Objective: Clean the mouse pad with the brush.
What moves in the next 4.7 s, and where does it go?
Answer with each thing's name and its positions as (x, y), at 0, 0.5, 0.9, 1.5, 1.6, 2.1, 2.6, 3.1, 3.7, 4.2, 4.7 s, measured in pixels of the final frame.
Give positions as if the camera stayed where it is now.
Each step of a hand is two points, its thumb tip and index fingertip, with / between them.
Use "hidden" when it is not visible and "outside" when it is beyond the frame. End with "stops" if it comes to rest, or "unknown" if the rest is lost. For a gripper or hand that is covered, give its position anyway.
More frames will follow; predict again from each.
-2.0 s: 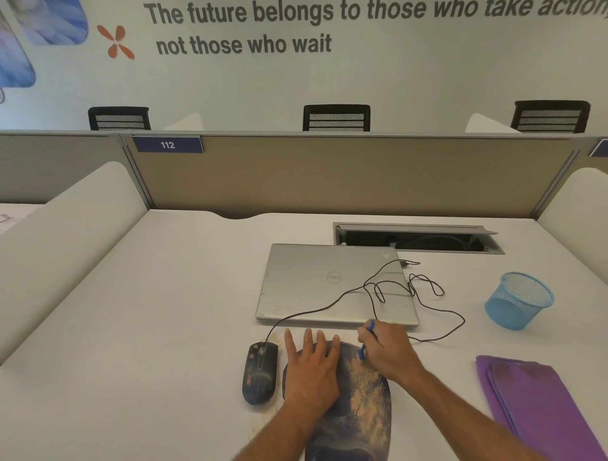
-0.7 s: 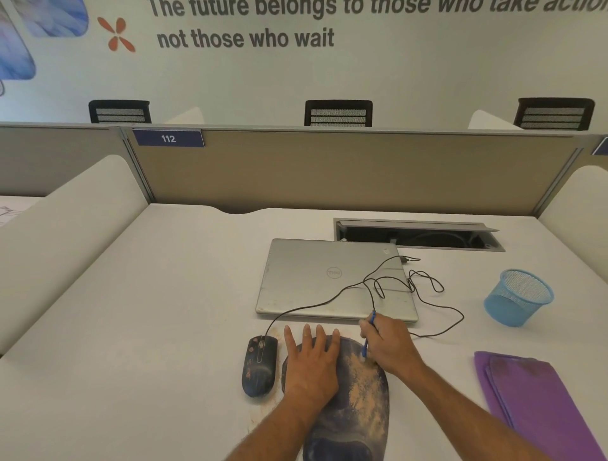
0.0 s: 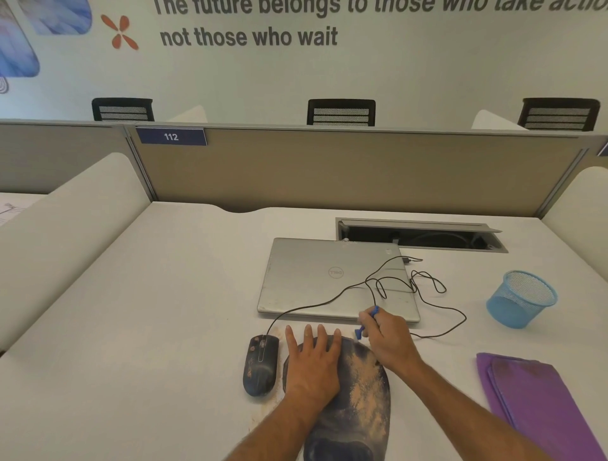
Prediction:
small blue brush: (367, 322) (368, 330) (366, 330) (368, 331) (368, 327) (377, 337) (382, 336) (390, 349) (393, 350) (386, 349) (385, 333)
right hand: (361, 313)/(361, 328) (361, 316)/(359, 329) (358, 323)/(361, 335) (359, 323)/(364, 336) (362, 323)/(364, 335) (369, 326)/(369, 337) (375, 328)/(378, 343) (383, 337)/(384, 351) (384, 336)/(383, 349) (379, 334)/(379, 352) (379, 327)/(379, 344)

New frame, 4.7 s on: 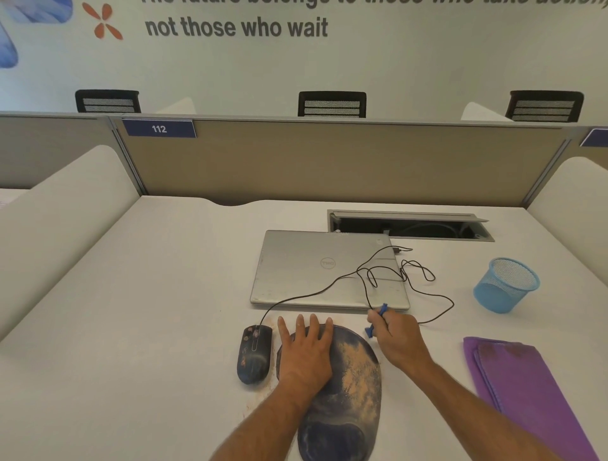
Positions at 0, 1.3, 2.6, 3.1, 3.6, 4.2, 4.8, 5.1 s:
small blue brush: (376, 320) (374, 331) (370, 338) (368, 335) (362, 332) (356, 329) stops
left hand: (331, 347)/(330, 312) (329, 347)/(328, 313) (328, 340)/(319, 312) stops
right hand: (370, 314)/(370, 330) (367, 318)/(369, 335) (365, 322)/(368, 341) (360, 323)/(364, 341) (356, 323)/(361, 342) (351, 320)/(357, 342) stops

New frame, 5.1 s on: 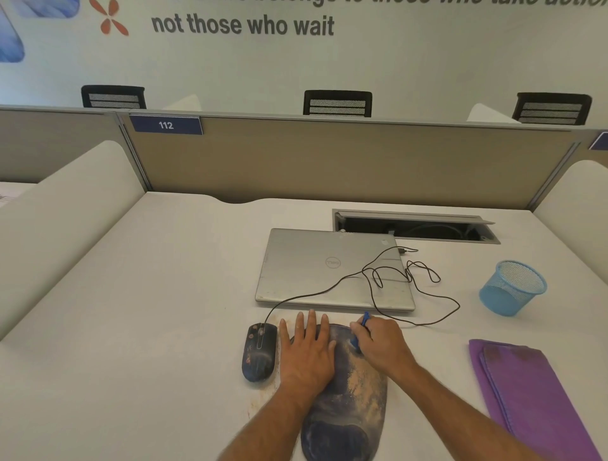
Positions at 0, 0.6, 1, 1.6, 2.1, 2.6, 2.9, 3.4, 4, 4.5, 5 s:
small blue brush: (360, 330) (358, 335) (360, 335) (367, 342) (373, 338) (388, 334) (387, 342) (387, 336) (383, 334) (379, 336) (373, 341)
right hand: (353, 320)/(359, 340) (349, 326)/(355, 343) (351, 326)/(355, 342) (357, 335)/(363, 353) (365, 335)/(368, 354) (381, 329)/(381, 341) (383, 340)/(382, 352) (383, 334)/(380, 348) (378, 329)/(377, 341) (374, 328)/(373, 341) (367, 332)/(368, 348)

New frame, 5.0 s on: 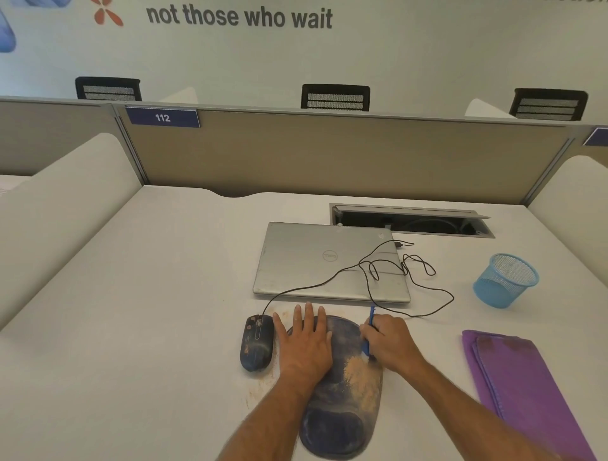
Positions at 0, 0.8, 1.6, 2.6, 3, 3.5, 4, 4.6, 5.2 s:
small blue brush: (369, 332) (364, 336) (360, 336) (358, 344) (359, 336) (358, 346) (369, 340) (375, 340) (377, 339)
right hand: (363, 322)/(364, 338) (357, 329)/(361, 347) (353, 330)/(355, 348) (352, 338)/(358, 355) (352, 333)/(353, 352) (353, 338)/(358, 356) (363, 338)/(367, 355) (371, 337)/(375, 357) (373, 337)/(375, 356)

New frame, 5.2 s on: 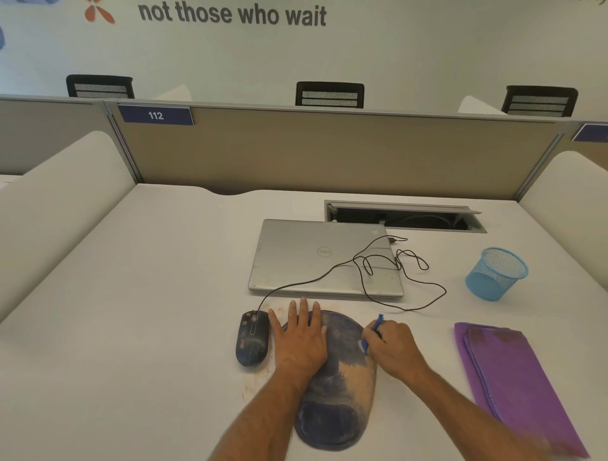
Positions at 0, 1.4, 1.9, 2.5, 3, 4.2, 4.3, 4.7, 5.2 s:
small blue brush: (371, 333) (391, 332) (389, 347) (384, 338) (379, 348) (366, 339) (363, 347) (364, 340) (360, 350)
left hand: (324, 324)/(314, 298) (323, 324)/(314, 299) (323, 324)/(314, 298) (324, 332)/(329, 308) (336, 335)/(327, 307) (335, 334)/(319, 303) stops
right hand: (367, 330)/(369, 349) (384, 331)/(383, 349) (385, 341)/(384, 359) (378, 334)/(377, 351) (374, 343)/(375, 363) (362, 336)/(364, 358) (359, 340)/(363, 361) (357, 338)/(362, 359) (355, 346)/(359, 365)

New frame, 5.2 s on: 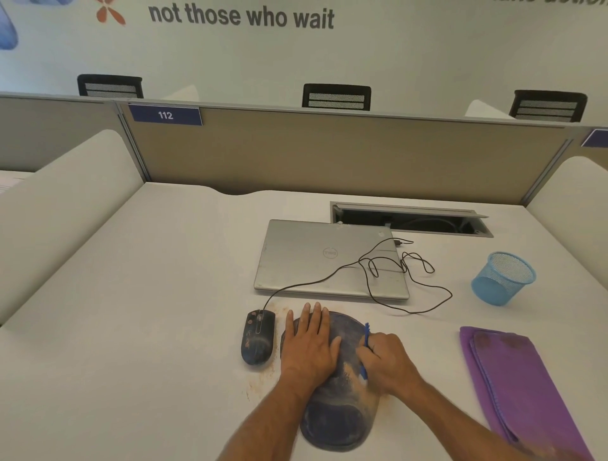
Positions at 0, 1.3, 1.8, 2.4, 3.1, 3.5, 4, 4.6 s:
small blue brush: (365, 352) (360, 343) (360, 363) (356, 362) (352, 359) (346, 369) (343, 365) (377, 357)
right hand: (359, 347)/(364, 366) (352, 343)/(356, 364) (352, 353)/(362, 370) (345, 360)/(353, 377) (340, 359)/(344, 377) (337, 362)/(343, 380) (333, 361)/(339, 378) (372, 353)/(376, 373)

